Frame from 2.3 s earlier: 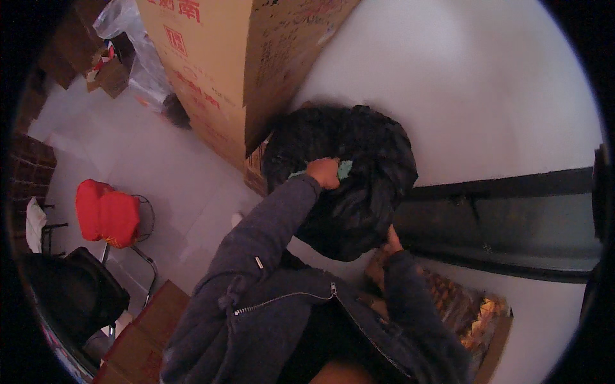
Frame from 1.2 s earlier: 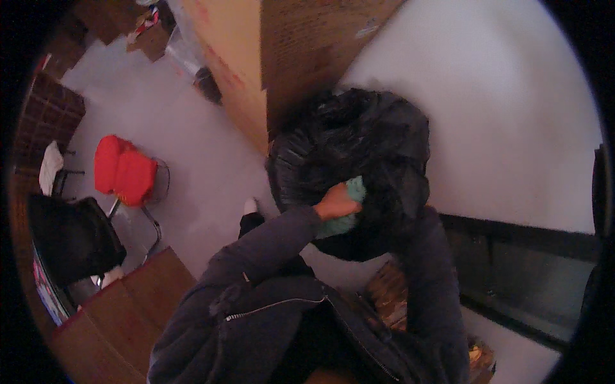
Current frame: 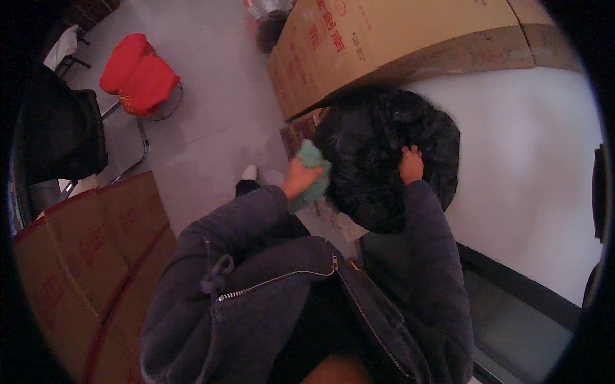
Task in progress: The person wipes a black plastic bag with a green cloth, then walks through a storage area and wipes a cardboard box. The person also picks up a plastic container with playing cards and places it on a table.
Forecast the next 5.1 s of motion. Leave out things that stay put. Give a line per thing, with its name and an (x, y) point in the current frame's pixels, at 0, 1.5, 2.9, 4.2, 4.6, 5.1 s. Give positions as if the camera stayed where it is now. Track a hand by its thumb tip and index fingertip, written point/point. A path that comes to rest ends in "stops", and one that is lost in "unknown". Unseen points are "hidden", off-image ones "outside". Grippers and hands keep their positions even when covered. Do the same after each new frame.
green cloth: (312, 173) (401, 136) (329, 197) (284, 114) (304, 78) (339, 60)
large black plastic bag: (386, 158) (386, 154) (373, 148) (371, 127) (383, 114) (397, 117)
left hand: (320, 170)/(315, 161) (401, 146)/(416, 134) (329, 214)/(338, 206) (296, 109)/(287, 107) (327, 79)/(319, 67) (361, 69)/(362, 52)
right hand: (401, 163)/(404, 146) (455, 140)/(442, 128) (441, 117)/(437, 106) (448, 139)/(448, 129) (442, 145)/(441, 140) (436, 152)/(433, 147)

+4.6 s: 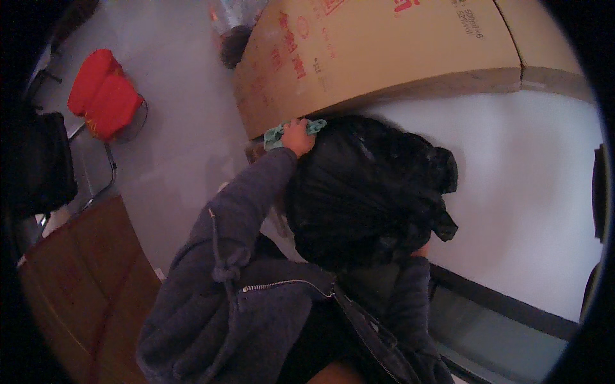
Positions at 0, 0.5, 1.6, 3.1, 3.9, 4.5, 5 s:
green cloth: (288, 132) (328, 119) (351, 110) (459, 262) (432, 237) (443, 229) (438, 242)
large black plastic bag: (365, 192) (378, 193) (365, 198) (402, 232) (407, 220) (397, 233) (380, 173)
left hand: (312, 135)/(304, 120) (349, 130)/(353, 111) (343, 113)/(352, 102) (445, 270)/(461, 270) (414, 269)/(445, 243) (403, 202)/(405, 199) (341, 114)/(336, 98)
right hand: (417, 219)/(418, 209) (411, 218)/(409, 209) (397, 229)/(392, 219) (426, 234)/(438, 217) (437, 248)/(435, 233) (452, 244)/(454, 228) (444, 253)/(444, 238)

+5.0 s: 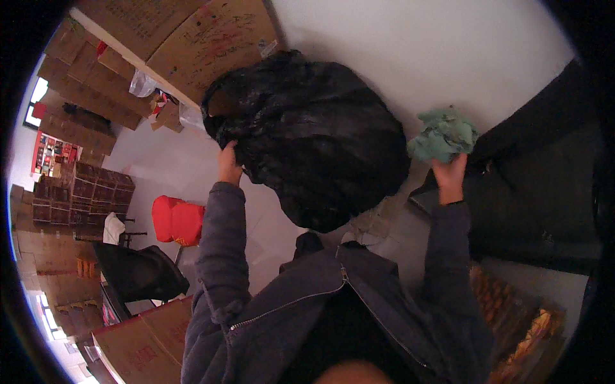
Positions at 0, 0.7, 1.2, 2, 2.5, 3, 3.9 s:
green cloth: (443, 135) (326, 130) (306, 172) (342, 106) (323, 84) (303, 94) (294, 165)
large black plastic bag: (312, 139) (317, 140) (313, 146) (305, 149) (298, 146) (294, 150) (313, 132)
left hand: (235, 141)/(234, 135) (291, 113)/(236, 101) (245, 113)/(246, 112) (224, 115)/(232, 115) (222, 97)/(225, 106) (204, 91)/(221, 93) (229, 52)/(240, 59)
right hand: (461, 139)/(448, 125) (309, 153)/(318, 132) (308, 181)/(299, 170) (354, 112)/(341, 104) (341, 98)/(332, 74) (314, 99)/(297, 89) (291, 181)/(280, 168)

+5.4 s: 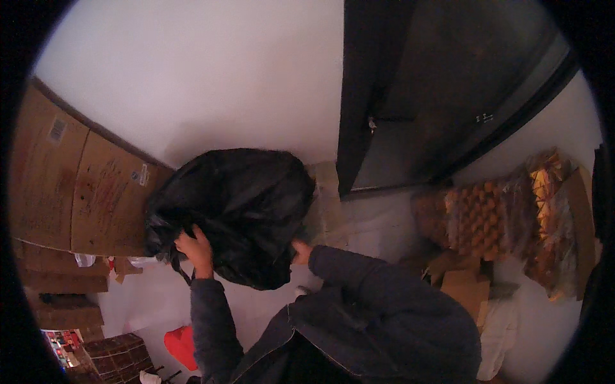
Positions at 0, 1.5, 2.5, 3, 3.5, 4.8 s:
green cloth: (296, 242) (299, 243) (212, 214) (229, 172) (202, 219) (207, 190)
large black plastic bag: (235, 213) (238, 212) (212, 222) (217, 209) (221, 212) (213, 235)
left hand: (196, 222)/(183, 223) (261, 279)/(243, 292) (205, 224)/(210, 221) (241, 216)/(221, 209) (234, 225)/(223, 217) (214, 238)/(197, 240)
right hand: (284, 260)/(278, 238) (299, 245)/(291, 236) (199, 205)/(189, 210) (227, 169)/(220, 167) (200, 200)/(192, 195) (211, 187)/(208, 185)

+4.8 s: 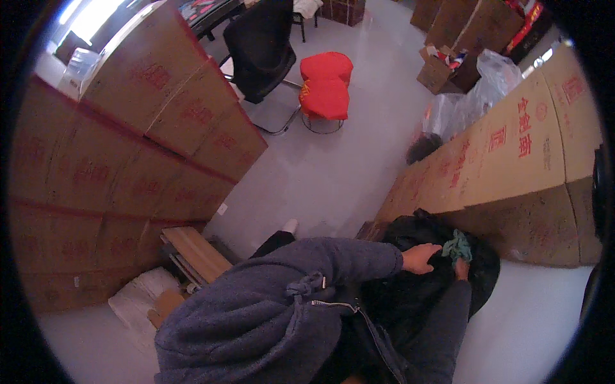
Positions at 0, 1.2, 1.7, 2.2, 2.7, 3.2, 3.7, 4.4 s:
green cloth: (457, 247) (297, 121) (251, 103) (301, 96) (320, 88) (333, 91) (295, 63) (274, 65)
left hand: (429, 269)/(441, 244) (285, 119)/(288, 109) (247, 100)/(242, 99) (290, 91)/(281, 90) (302, 86)/(295, 85) (313, 84)/(310, 89) (286, 63)/(278, 64) (267, 66)/(264, 62)
right hand: (457, 255)/(461, 250) (308, 119)/(312, 117) (252, 94)/(252, 96) (308, 76)/(299, 83) (333, 67)/(322, 74) (349, 68)/(339, 75) (304, 44)/(300, 52) (282, 58)/(283, 62)

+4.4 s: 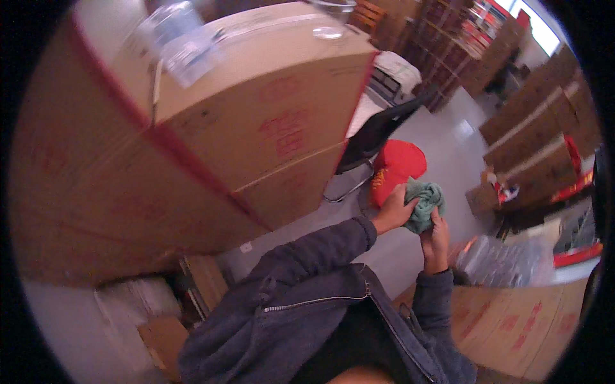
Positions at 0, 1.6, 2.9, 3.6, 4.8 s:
green cloth: (423, 204) (482, 202) (500, 157) (505, 127) (507, 93)
left hand: (417, 202)/(412, 189) (450, 172)/(450, 171) (498, 155)/(496, 152) (503, 124)/(502, 118) (505, 87)/(508, 90)
right hand: (437, 209)/(429, 204) (488, 207)/(485, 204) (504, 155)/(505, 157) (510, 128)/(510, 128) (516, 97)/(513, 98)

